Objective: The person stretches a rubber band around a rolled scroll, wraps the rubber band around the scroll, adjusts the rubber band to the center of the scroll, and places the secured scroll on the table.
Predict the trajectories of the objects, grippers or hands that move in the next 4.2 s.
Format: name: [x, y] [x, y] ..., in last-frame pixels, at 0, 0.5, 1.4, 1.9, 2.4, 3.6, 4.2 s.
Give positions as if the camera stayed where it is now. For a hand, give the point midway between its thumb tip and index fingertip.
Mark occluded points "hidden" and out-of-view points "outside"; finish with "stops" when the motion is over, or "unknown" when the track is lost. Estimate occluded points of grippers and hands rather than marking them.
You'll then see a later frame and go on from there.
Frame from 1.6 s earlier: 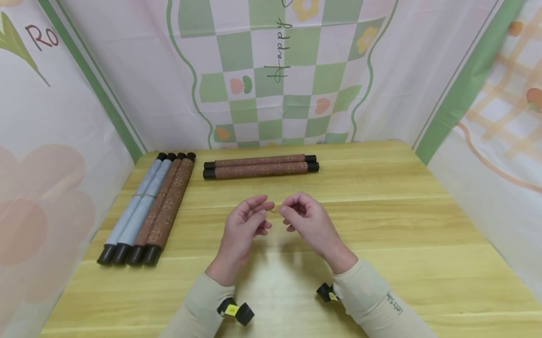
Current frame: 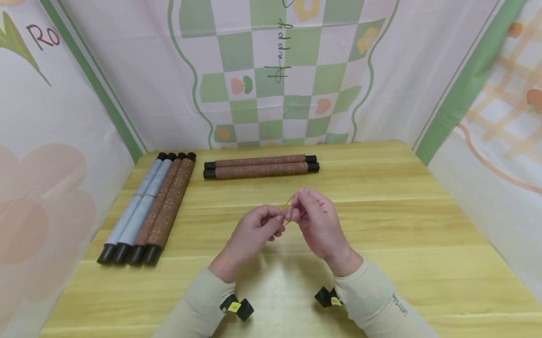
thin yellow rubber band: [288, 212] [282, 199] [288, 204] [288, 213] [286, 213] stops
left hand: [295, 217] [281, 205] [298, 202] [280, 180] [271, 166] [266, 163] [266, 165]
right hand: [308, 199] [308, 202] [298, 197] [298, 197] [295, 198] [290, 202] [289, 203]

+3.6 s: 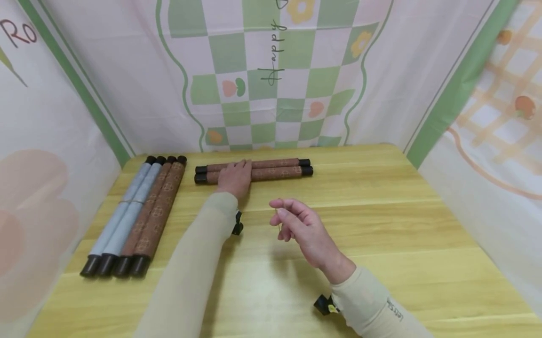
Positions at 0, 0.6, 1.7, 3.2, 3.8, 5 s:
brown patterned scroll with black ends: [253, 172] [253, 173] [252, 184] [253, 191] [253, 194] [256, 197]
left hand: [259, 167] [259, 168] [257, 179] [275, 193] [284, 193] [285, 193]

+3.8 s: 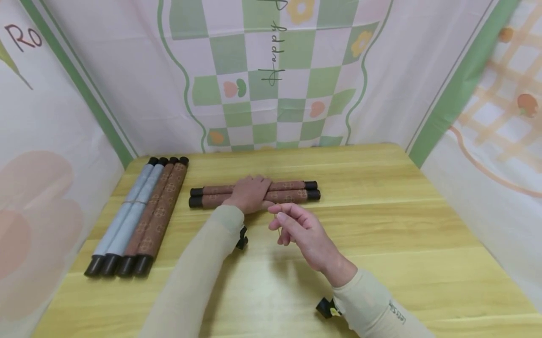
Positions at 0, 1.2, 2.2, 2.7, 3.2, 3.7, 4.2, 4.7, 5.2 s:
brown patterned scroll with black ends: [254, 194] [255, 197] [241, 202] [239, 205] [245, 207] [248, 210] [248, 213] [249, 216] [251, 218]
thin yellow rubber band: [279, 228] [284, 227] [313, 198] [326, 200] [311, 204] [310, 208] [310, 212] [308, 214] [309, 216]
left hand: [285, 194] [286, 193] [272, 200] [271, 204] [276, 209] [280, 211] [283, 214] [284, 215] [293, 217]
right hand: [285, 214] [291, 213] [319, 194] [325, 191] [316, 204] [315, 210] [316, 212] [316, 213] [321, 203]

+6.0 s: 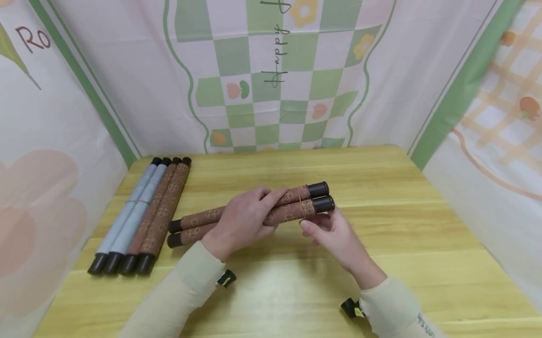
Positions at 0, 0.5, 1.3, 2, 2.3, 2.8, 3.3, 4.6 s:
brown patterned scroll with black ends: [251, 215] [246, 217] [241, 211] [233, 206] [243, 209] [234, 205] [239, 208] [249, 203]
thin yellow rubber band: [302, 205] [305, 204] [301, 210] [293, 208] [293, 210] [291, 204] [288, 201] [299, 203]
left hand: [292, 207] [294, 208] [292, 198] [285, 191] [291, 196] [280, 189] [285, 193] [286, 191]
right hand: [316, 216] [313, 218] [315, 242] [308, 250] [302, 246] [306, 239] [301, 255] [338, 207]

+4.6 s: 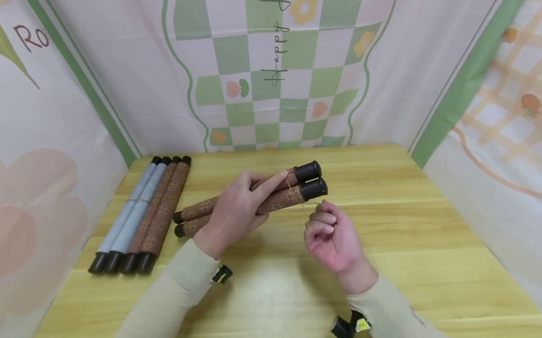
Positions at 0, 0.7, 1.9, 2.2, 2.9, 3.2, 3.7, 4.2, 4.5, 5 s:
brown patterned scroll with black ends: [249, 202] [247, 203] [242, 209] [241, 211] [242, 217] [240, 218] [238, 218] [234, 217] [233, 218] [235, 222]
thin yellow rubber band: [299, 202] [309, 211] [303, 208] [302, 209] [301, 209] [300, 209] [296, 212] [293, 209] [292, 210] [298, 215]
left hand: [286, 190] [287, 196] [295, 207] [295, 209] [300, 210] [300, 210] [295, 209] [293, 208] [293, 208] [286, 208]
right hand: [338, 206] [334, 184] [308, 201] [306, 206] [312, 200] [314, 200] [317, 199] [318, 202] [317, 205] [313, 212]

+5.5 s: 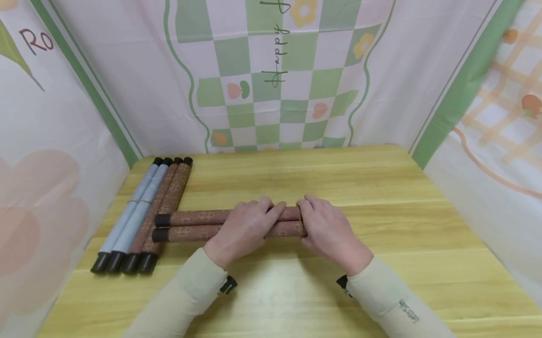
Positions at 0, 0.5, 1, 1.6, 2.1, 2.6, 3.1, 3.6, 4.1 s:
brown patterned scroll with black ends: [240, 224] [243, 227] [248, 229] [256, 232] [264, 230] [264, 226] [262, 224] [261, 226] [263, 228]
left hand: [290, 213] [294, 213] [298, 216] [294, 222] [267, 229] [261, 226] [260, 223] [261, 225] [264, 228]
right hand: [313, 221] [312, 226] [307, 226] [304, 230] [312, 231] [310, 227] [323, 226] [317, 228] [309, 230]

